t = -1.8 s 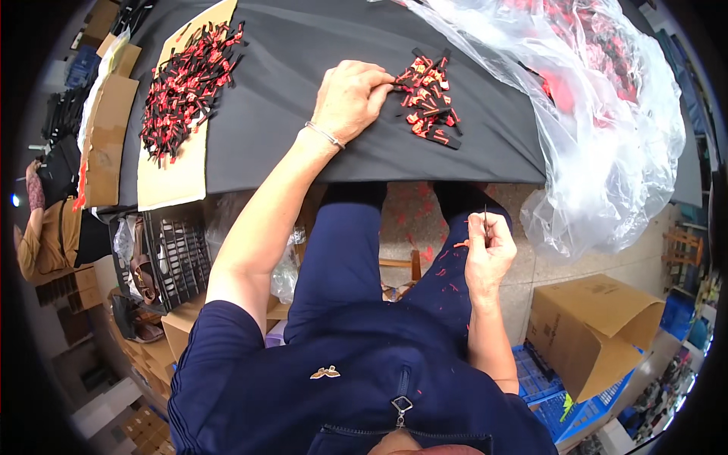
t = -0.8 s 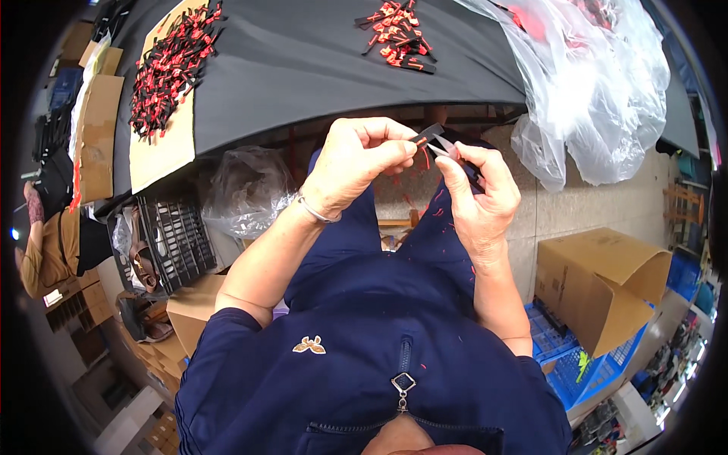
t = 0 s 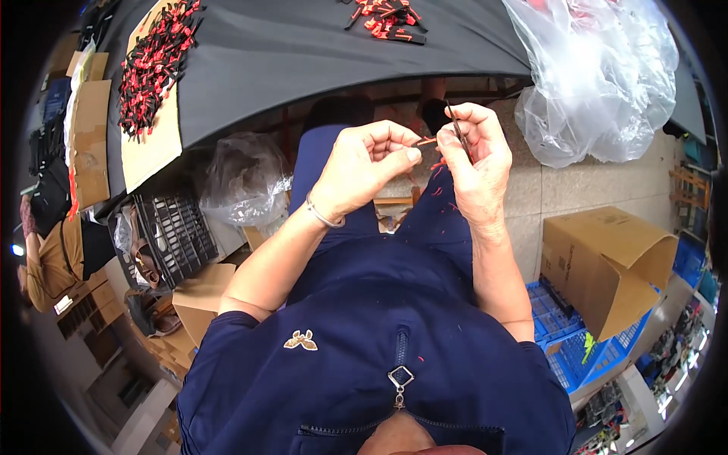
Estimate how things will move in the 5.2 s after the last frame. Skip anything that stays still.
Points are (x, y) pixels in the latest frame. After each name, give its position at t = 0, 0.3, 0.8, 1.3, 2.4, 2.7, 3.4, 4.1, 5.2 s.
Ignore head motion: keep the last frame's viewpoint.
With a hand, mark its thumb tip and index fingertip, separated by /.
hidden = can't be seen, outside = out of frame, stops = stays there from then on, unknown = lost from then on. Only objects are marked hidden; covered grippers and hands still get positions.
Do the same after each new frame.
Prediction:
metal thread snips: (460, 132) (455, 134) (474, 123) (462, 154) (457, 138) (458, 141) (460, 140) (447, 125) (453, 153)
black and red fabric tab: (428, 141) (426, 141) (435, 144) (433, 130) (436, 146) (431, 146) (260, 61) hidden hidden
black and red fabric tab: hidden hidden hidden hidden hidden hidden (360, 17) (357, 15) (431, 126)
left hand: (416, 152)/(417, 144) (414, 148)/(418, 146) (420, 155)/(426, 154) (420, 144)/(428, 137) (424, 158)/(426, 142) (420, 158)/(421, 154) (258, 74)/(259, 69) (344, 29)/(339, 19) (403, 135)/(412, 138)
right hand: (442, 134)/(450, 113) (439, 136)/(450, 114) (454, 124)/(448, 133) (448, 154)/(465, 144) (441, 141)/(441, 144) (436, 142)/(440, 135) (453, 145)/(459, 140) (441, 129)/(444, 123) (434, 156)/(455, 141)

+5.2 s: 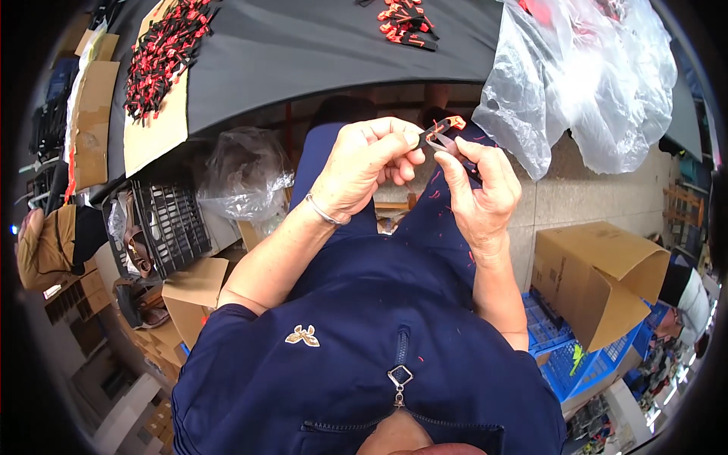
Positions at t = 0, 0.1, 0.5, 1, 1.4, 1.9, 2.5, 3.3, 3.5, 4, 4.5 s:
black and red fabric tab: (440, 127) (439, 130) (436, 134) (436, 134) (442, 148) (446, 139) (445, 141) (439, 151) stops
left hand: (413, 134)/(420, 137) (413, 135)/(421, 138) (414, 136)/(420, 141) (410, 135)/(416, 140) (427, 140)/(430, 150) (429, 142)/(433, 143) (428, 141)/(432, 143) (416, 162)/(417, 148) (415, 160)/(419, 160) (422, 153)/(425, 152) (420, 152)/(422, 153)
right hand: (440, 156)/(461, 144) (440, 156)/(459, 146) (442, 152)/(457, 147) (445, 153)/(461, 144) (447, 166)/(455, 154) (454, 158)/(461, 149) (454, 159)/(462, 154) (442, 153)/(450, 142) (438, 157)/(451, 140) (439, 167)/(452, 162) (439, 163)/(449, 159)

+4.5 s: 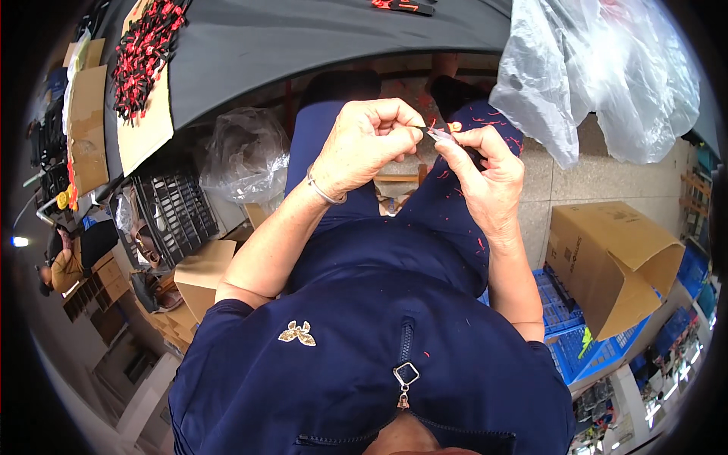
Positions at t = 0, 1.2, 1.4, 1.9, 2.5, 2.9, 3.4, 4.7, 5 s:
metal thread snips: (455, 144) (429, 124) (459, 110) (488, 98) (489, 104) (460, 94) (456, 124) (467, 126) (471, 138)
black and red fabric tab: (439, 130) (409, 119) (402, 112) hidden hidden hidden hidden hidden hidden
black and red fabric tab: hidden hidden hidden outside outside (391, 29) (437, 91) (436, 107) (439, 103)
left hand: (418, 134)/(421, 135) (403, 124)/(406, 125) (384, 118)/(388, 118) (177, 34)/(196, 19) outside (361, 48)/(365, 47) (407, 112)/(413, 108) (409, 108)/(414, 114) (417, 110)/(423, 115)
right hand: (441, 146)/(453, 140) (419, 127)/(421, 118) (434, 96)/(436, 97) (468, 92)/(462, 97) (470, 97)/(467, 102) (428, 100)/(461, 73) (439, 125)/(460, 119) (455, 131)/(466, 117) (452, 136)/(470, 126)

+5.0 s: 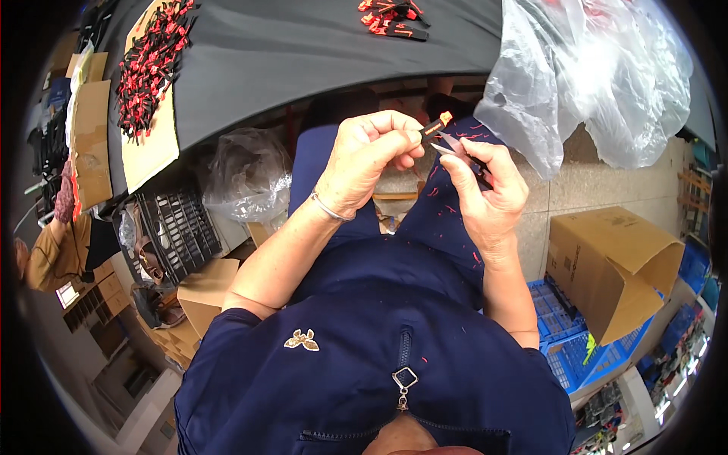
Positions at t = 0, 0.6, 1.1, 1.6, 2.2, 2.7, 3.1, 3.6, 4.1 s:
metal thread snips: (465, 158) (453, 140) (466, 149) (452, 164) (462, 130) (462, 120) (468, 123) (457, 145) (458, 159)
black and red fabric tab: (435, 126) (431, 152) (431, 137) (437, 143) (309, 66) hidden hidden hidden hidden
black and red fabric tab: outside outside outside outside outside outside (327, 7) (415, 109) (432, 138)
left hand: (413, 134)/(419, 138) (414, 166)/(418, 154) (410, 149)/(414, 149) (418, 152)/(423, 149) (278, 94)/(292, 86) outside (322, 18)/(315, 17) (395, 128)/(399, 123) (406, 152)/(417, 147)
right hand: (447, 158)/(464, 147) (432, 144)/(442, 121) (444, 151)/(466, 130) (439, 161)/(455, 159) (451, 132)/(459, 129) (454, 121)/(461, 119) (459, 122)/(465, 119) (435, 148)/(460, 132) (441, 162)/(467, 148)

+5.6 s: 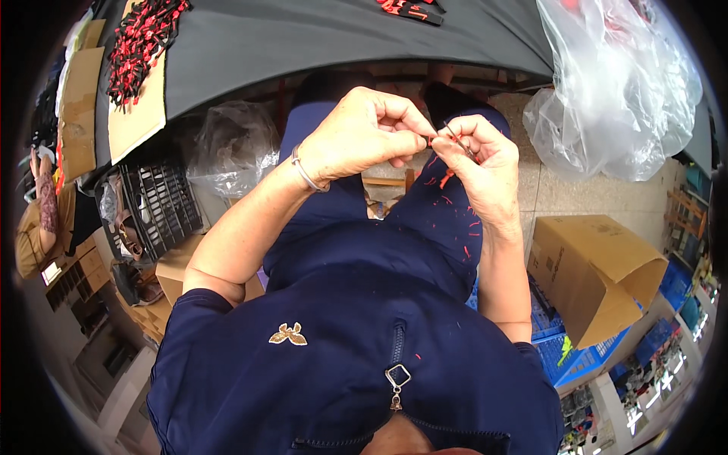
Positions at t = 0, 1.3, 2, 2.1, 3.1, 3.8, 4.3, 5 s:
metal thread snips: (457, 140) (441, 153) (471, 142) (481, 140) (457, 152) (477, 148) (493, 174) (467, 166)
black and red fabric tab: (432, 140) (416, 146) (436, 136) (437, 132) (444, 137) (443, 163) (442, 161) (427, 145)
left hand: (426, 140)/(427, 141) (405, 134)/(411, 147) (420, 131)/(421, 141) (417, 129)/(420, 139) (425, 131)/(428, 142) (435, 167)/(436, 164) (420, 168)/(420, 170) (403, 148)/(411, 153)
right hand: (434, 146)/(440, 134) (439, 160)/(454, 149) (445, 141)/(455, 127) (458, 143)/(471, 132) (448, 156)/(467, 147) (449, 153)/(453, 153) (458, 163)/(469, 152) (448, 165)/(462, 154)

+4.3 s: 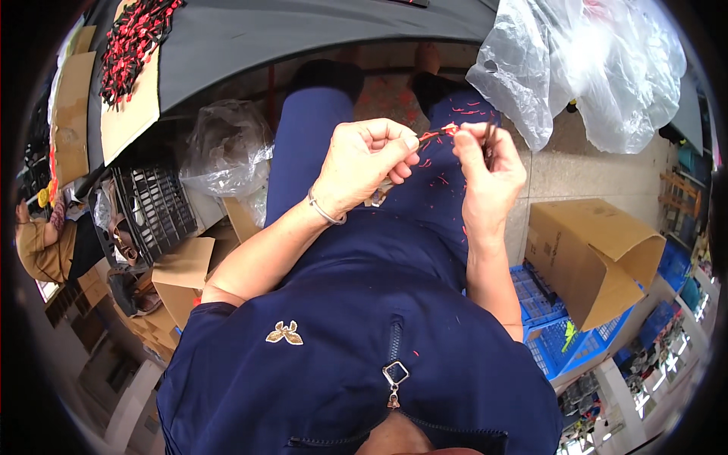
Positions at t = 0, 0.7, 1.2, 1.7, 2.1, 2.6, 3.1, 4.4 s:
metal thread snips: (488, 143) (461, 139) (444, 139) (453, 116) (454, 99) (453, 101) (473, 87) (455, 138)
black and red fabric tab: (437, 133) (421, 119) (429, 120) (323, 31) hidden hidden hidden hidden
left hand: (415, 141)/(415, 145) (397, 123)/(405, 129) (412, 124)/(416, 129) (288, 48)/(298, 45) outside outside outside unknown
right hand: (453, 135)/(462, 124) (443, 138)/(455, 128) (432, 140)/(446, 133) (435, 115)/(445, 109) (442, 99)/(450, 92) (441, 100)/(449, 95) (453, 85)/(466, 78) (439, 141)/(463, 128)

